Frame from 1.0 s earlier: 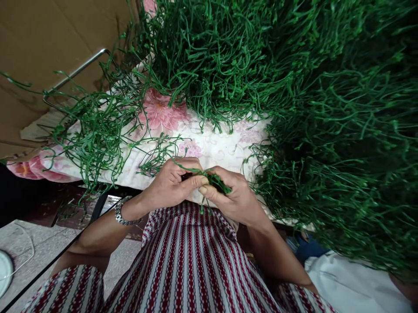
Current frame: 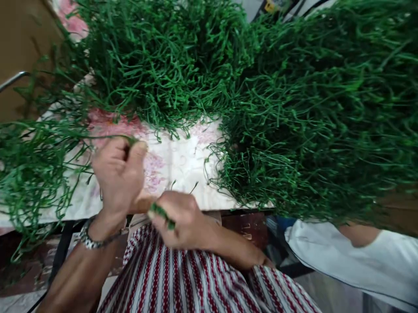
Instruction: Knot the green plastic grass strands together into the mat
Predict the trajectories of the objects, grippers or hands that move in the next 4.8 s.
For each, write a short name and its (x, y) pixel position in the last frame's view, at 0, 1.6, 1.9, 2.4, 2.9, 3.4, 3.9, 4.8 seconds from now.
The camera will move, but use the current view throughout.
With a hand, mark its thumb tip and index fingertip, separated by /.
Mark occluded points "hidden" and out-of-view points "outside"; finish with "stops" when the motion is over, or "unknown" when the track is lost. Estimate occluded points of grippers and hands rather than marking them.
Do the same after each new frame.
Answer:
bunch of green plastic grass strands: (105, 170) (105, 170) (105, 170) (141, 170) (132, 178) (167, 175) (168, 180) (161, 177)
left hand: (151, 145)/(145, 159) (191, 204)/(192, 215) (182, 226)/(183, 217) (142, 191)/(146, 181) (135, 170)/(133, 178) (166, 181)/(169, 175) (157, 180)/(162, 182) (159, 175)/(156, 172)
right hand: (157, 209)/(165, 218) (162, 187)/(153, 175) (157, 187)/(150, 168) (164, 173)/(159, 154) (161, 205)/(150, 177) (178, 175)/(170, 170) (187, 173)/(183, 170) (178, 180)/(169, 174)

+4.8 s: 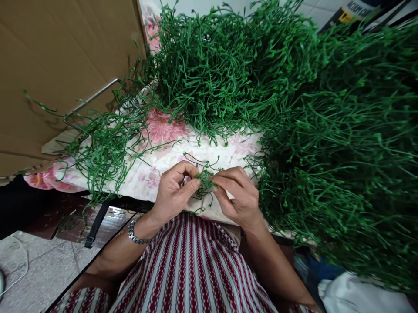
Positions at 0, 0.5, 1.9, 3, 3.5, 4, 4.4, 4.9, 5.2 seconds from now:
bunch of green plastic grass strands: (204, 182) (197, 190) (193, 202) (189, 210) (194, 195) (198, 194) (199, 195) (202, 200) (200, 189)
left hand: (200, 179)/(198, 175) (200, 183)/(196, 182) (202, 203)/(205, 192) (198, 209)/(189, 215) (204, 188)/(201, 189) (198, 189)/(199, 180) (200, 193)/(204, 189) (201, 190)/(205, 195) (191, 179)/(202, 160)
right hand: (216, 188)/(210, 180) (214, 198)/(205, 190) (203, 201)/(201, 197) (210, 201)/(205, 209) (195, 196)/(198, 180) (202, 195)/(197, 186) (207, 192)/(203, 192) (221, 195)/(216, 201) (210, 183)/(207, 174)

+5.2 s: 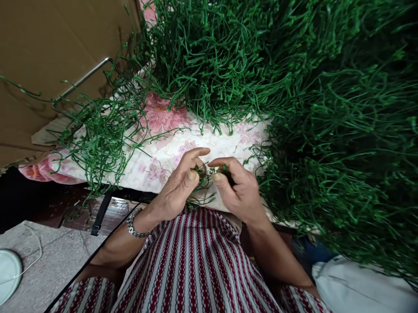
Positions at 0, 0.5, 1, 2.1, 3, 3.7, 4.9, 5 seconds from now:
bunch of green plastic grass strands: (204, 181) (205, 179) (209, 180) (204, 179) (208, 175) (206, 171) (207, 175) (207, 175)
left hand: (196, 171)/(206, 150) (193, 173)/(203, 148) (194, 176)/(197, 166) (194, 180)/(199, 179) (201, 188)/(210, 187) (196, 178)/(205, 170) (203, 190)/(213, 179) (200, 185)/(210, 178)
right hand: (215, 175)/(212, 165) (212, 179)/(210, 174) (223, 176)/(221, 174) (213, 181)/(211, 177) (212, 175)/(208, 173) (208, 180)/(206, 180) (217, 175)/(211, 172) (217, 175)/(212, 170)

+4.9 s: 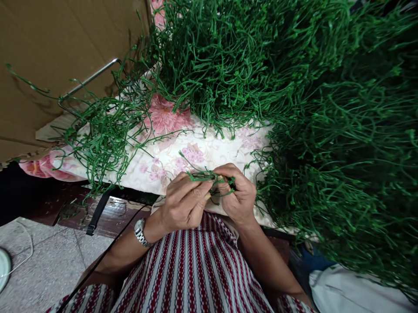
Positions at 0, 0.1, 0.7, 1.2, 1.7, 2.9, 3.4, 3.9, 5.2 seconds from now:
bunch of green plastic grass strands: (209, 178) (209, 178) (205, 174) (201, 176) (205, 182) (202, 195) (197, 218) (203, 185) (204, 186)
left hand: (204, 193)/(215, 183) (202, 188)/(213, 182) (203, 178)/(204, 181) (197, 175)/(195, 178) (203, 178)/(204, 182) (208, 190)/(190, 201) (201, 213)/(181, 214) (208, 170)/(196, 181) (208, 186)/(204, 189)
right hand: (219, 179)/(213, 175) (219, 178)/(214, 174) (213, 182)/(207, 174) (213, 185)/(209, 171) (219, 178)/(206, 176) (214, 187)/(211, 192) (220, 218)/(217, 223) (208, 187)/(209, 168) (218, 187)/(210, 184)

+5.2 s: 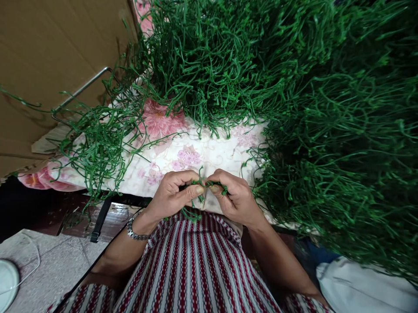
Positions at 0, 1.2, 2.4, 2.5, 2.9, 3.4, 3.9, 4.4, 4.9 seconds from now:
bunch of green plastic grass strands: (201, 188) (200, 181) (199, 182) (198, 181) (198, 183) (197, 187) (200, 184) (204, 191) (206, 178)
left hand: (204, 187)/(201, 191) (190, 172)/(195, 158) (193, 180)/(192, 181) (192, 179)/(192, 180) (192, 184)/(190, 187) (184, 187)/(181, 196) (193, 184)/(188, 191) (187, 191)/(182, 201) (205, 176)/(200, 184)
right hand: (215, 187)/(206, 185) (212, 181)/(208, 178) (199, 186)/(196, 180) (202, 185)/(199, 182) (210, 183)/(201, 184) (207, 188)/(202, 193) (215, 186)/(204, 185) (219, 193)/(212, 203) (212, 178)/(208, 173)

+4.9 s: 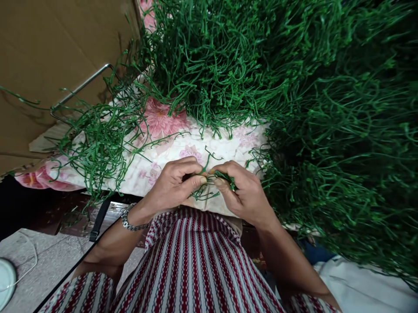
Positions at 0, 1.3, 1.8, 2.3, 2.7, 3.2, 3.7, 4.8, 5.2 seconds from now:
bunch of green plastic grass strands: (209, 180) (214, 189) (214, 206) (217, 201) (211, 186) (204, 189) (203, 187) (200, 205) (200, 205)
left hand: (209, 178)/(203, 186) (206, 190)/(209, 193) (208, 204)/(195, 216) (210, 208)/(196, 216) (210, 181)/(204, 182) (209, 174)/(198, 177) (205, 187)/(198, 185) (199, 210)/(191, 216) (199, 214)/(198, 220)
right hand: (216, 180)/(211, 175) (219, 194)/(217, 196) (219, 214)/(218, 216) (235, 207)/(235, 213) (224, 185)/(223, 181) (203, 189)/(211, 198) (209, 189)/(204, 188) (201, 214)/(213, 216) (205, 218)/(217, 217)

